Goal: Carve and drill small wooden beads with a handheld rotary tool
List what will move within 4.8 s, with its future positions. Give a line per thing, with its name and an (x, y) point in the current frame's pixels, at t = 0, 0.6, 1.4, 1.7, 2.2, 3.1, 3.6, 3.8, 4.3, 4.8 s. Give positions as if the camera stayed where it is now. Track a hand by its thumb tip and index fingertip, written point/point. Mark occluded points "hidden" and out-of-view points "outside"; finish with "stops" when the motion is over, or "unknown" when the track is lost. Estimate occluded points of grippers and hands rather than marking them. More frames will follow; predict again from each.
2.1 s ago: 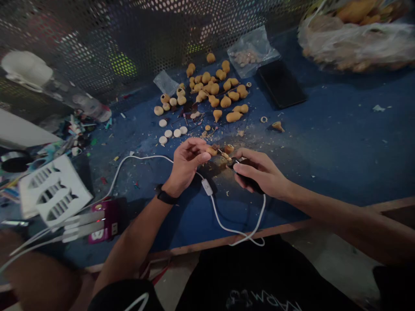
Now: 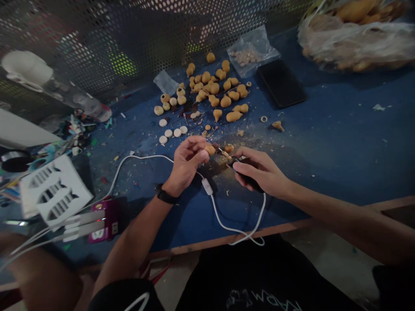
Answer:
right hand: (229, 164)/(235, 167) (229, 164)/(235, 167) (230, 169)/(236, 169) (231, 163)/(236, 166) (229, 163)/(235, 167) (230, 163)/(234, 167) (230, 163)/(235, 167) (230, 163)/(235, 167) (226, 175)/(232, 175) (229, 162)/(235, 166)

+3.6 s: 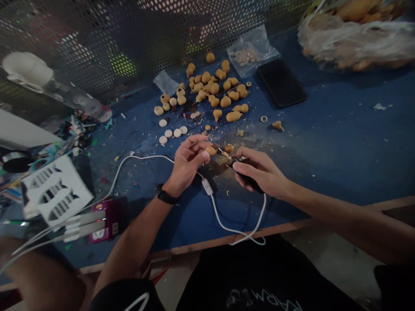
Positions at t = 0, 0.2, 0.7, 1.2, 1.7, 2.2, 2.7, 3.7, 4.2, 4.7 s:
right hand: (230, 163)/(235, 167) (230, 163)/(235, 167) (226, 176)/(232, 175) (229, 163)/(235, 167) (230, 164)/(236, 168) (230, 166)/(236, 169) (230, 166)/(235, 168) (229, 170)/(235, 171) stops

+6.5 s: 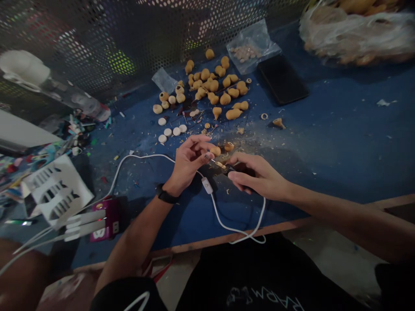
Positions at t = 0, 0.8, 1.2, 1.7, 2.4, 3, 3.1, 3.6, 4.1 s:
black corded rotary tool: (243, 176) (242, 177) (242, 177) (247, 168) (243, 169) (243, 169) (243, 169) (243, 169) (232, 193)
right hand: (226, 174)/(231, 173) (225, 176)/(229, 176) (225, 176)/(229, 176) (236, 158)/(233, 155) (230, 163)/(227, 160) (229, 163)/(228, 160) (229, 164)/(228, 161) (230, 163)/(228, 161) (222, 204)/(216, 194)

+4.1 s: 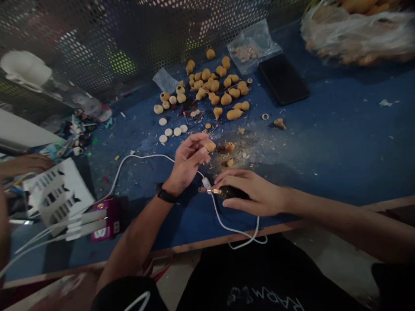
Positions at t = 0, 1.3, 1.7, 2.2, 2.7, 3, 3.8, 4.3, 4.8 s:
black corded rotary tool: (232, 194) (230, 190) (239, 173) (243, 165) (243, 165) (245, 164) (241, 170) stops
small tan gourd-shaped bead: (209, 146) (211, 149) (207, 148) (213, 153) (215, 158) (216, 159) hidden hidden hidden
left hand: (209, 149)/(207, 137) (210, 151)/(213, 144) (206, 148)/(207, 141) (222, 160)/(217, 148) (224, 163)/(219, 155) (224, 163)/(221, 156) (218, 156)/(211, 146) (217, 156)/(212, 149) (215, 155)/(211, 151)
right hand: (222, 205)/(216, 194) (222, 199)/(212, 187) (228, 175)/(227, 177) (232, 162)/(225, 161) (233, 161)/(229, 164) (232, 161)/(230, 167) (225, 169)/(236, 181) (226, 171)/(233, 180) (226, 172)/(228, 178)

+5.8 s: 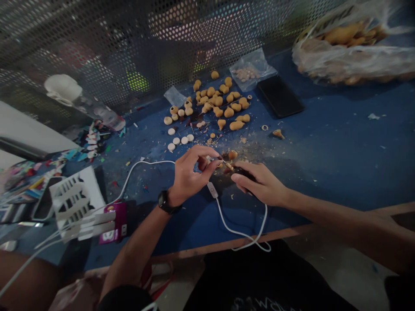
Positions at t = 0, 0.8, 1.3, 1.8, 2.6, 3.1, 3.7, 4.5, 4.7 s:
black corded rotary tool: (244, 175) (243, 176) (242, 176) (242, 175) (243, 167) (248, 153) (246, 155) stops
left hand: (220, 160)/(216, 157) (219, 160)/(218, 155) (219, 163)/(220, 155) (219, 172)/(216, 170) (215, 191)/(210, 182) (214, 188)/(209, 183) (214, 187)/(206, 183) (213, 188)/(208, 184) (217, 186)/(210, 181)
right hand: (230, 175)/(235, 183) (229, 176)/(237, 184) (228, 176)/(233, 182) (228, 177)/(225, 179) (230, 173)/(225, 162) (238, 157)/(235, 146) (237, 159)/(233, 147) (238, 161)/(234, 151) (237, 161)/(233, 151)

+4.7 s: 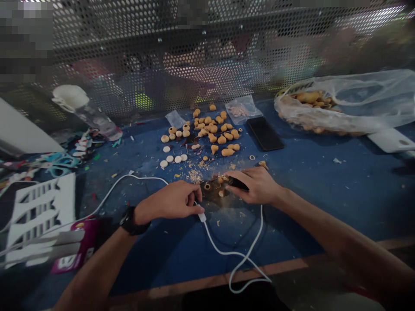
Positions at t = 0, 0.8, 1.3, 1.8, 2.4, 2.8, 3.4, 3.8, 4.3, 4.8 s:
small tan gourd-shaped bead: (207, 187) (206, 178) (205, 177) (207, 182) (208, 186) (209, 186) stops
left hand: (205, 210)/(199, 204) (209, 180)/(210, 175) (207, 179)/(206, 174) (213, 186)/(211, 179) (217, 191)/(212, 183) stops

